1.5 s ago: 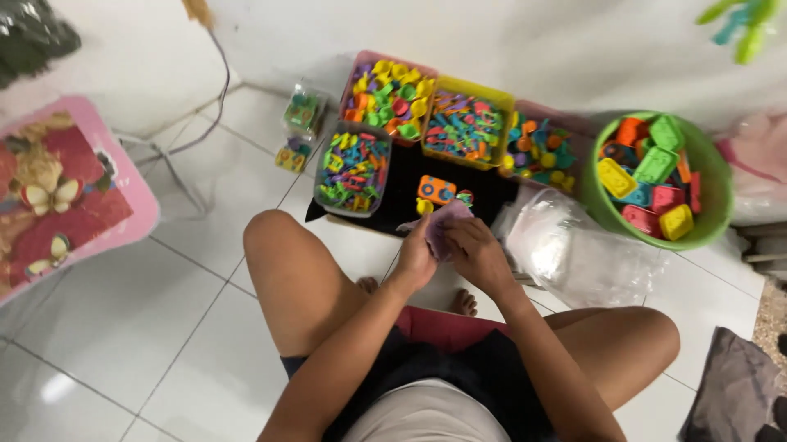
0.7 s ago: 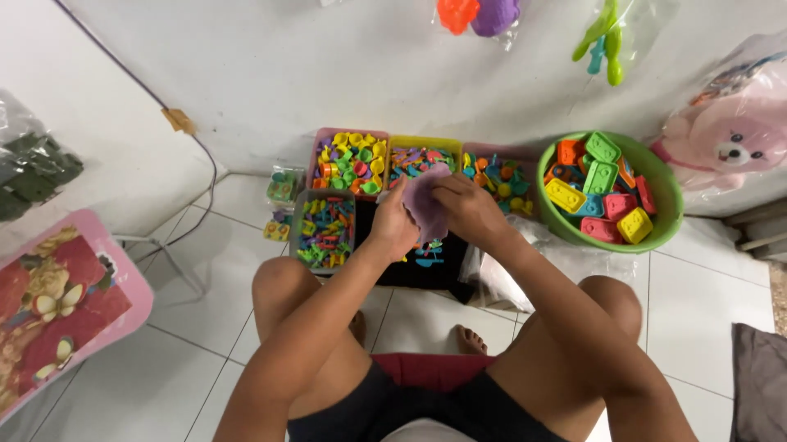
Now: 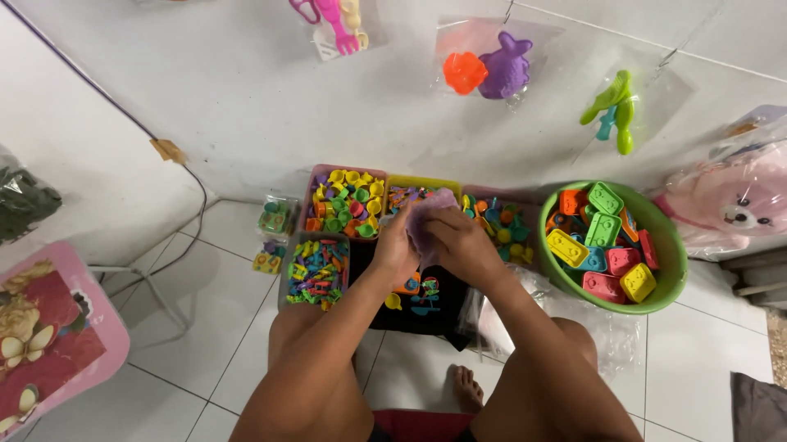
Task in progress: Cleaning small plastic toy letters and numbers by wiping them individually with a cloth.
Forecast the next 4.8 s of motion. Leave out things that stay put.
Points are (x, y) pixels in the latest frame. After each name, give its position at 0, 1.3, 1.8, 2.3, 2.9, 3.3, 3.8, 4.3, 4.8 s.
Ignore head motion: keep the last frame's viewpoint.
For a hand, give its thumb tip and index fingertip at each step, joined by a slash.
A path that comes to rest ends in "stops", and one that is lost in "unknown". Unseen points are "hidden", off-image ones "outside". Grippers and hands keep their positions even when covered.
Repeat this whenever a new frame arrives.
left hand: (411, 196)/(422, 215) (411, 222)/(431, 209) (411, 218)/(436, 210) (409, 213)/(430, 207) (409, 212)/(437, 212) (411, 216)/(433, 225) (403, 210)/(428, 213) stops

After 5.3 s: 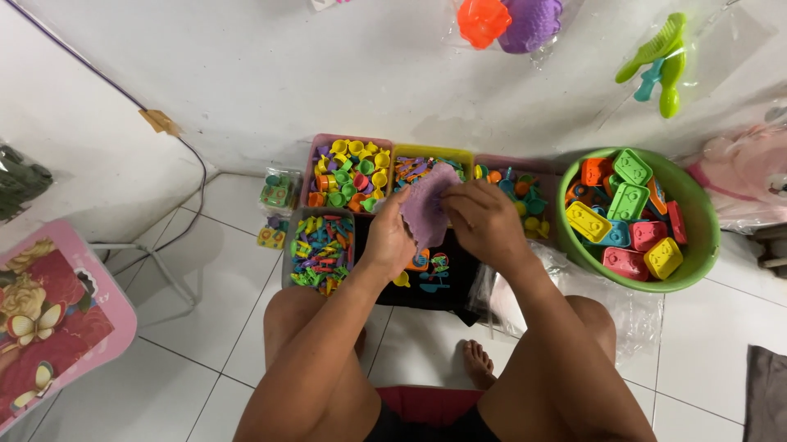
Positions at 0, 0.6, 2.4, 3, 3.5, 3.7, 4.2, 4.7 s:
left hand: (407, 180)/(433, 184) (406, 183)/(433, 184) (403, 179)/(427, 188) (407, 182)/(432, 191) (403, 179)/(430, 185) (399, 180)/(426, 184) (391, 177)/(415, 184) (397, 188)/(424, 193)
right hand: (450, 200)/(444, 206) (450, 202)/(441, 205) (450, 202)/(441, 204) (443, 214)/(437, 217) (448, 204)/(443, 205) (439, 211)/(432, 213) (437, 208)/(431, 211) (423, 211)/(418, 215)

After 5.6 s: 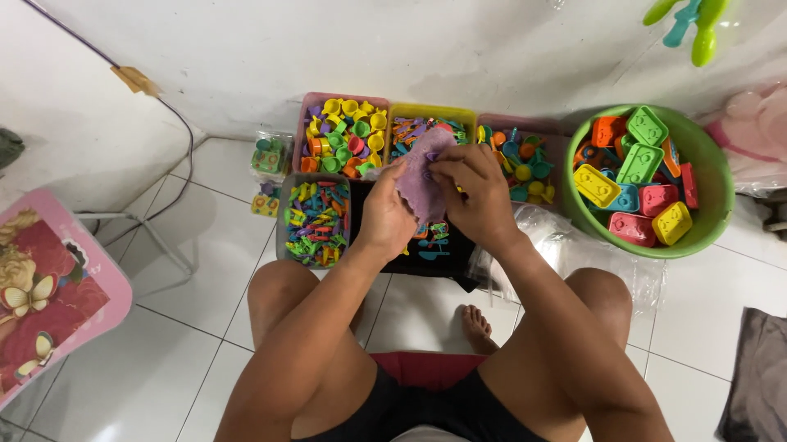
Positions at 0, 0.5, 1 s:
right hand: (435, 169)/(430, 171) (438, 179)/(433, 183) (433, 185)/(432, 187)

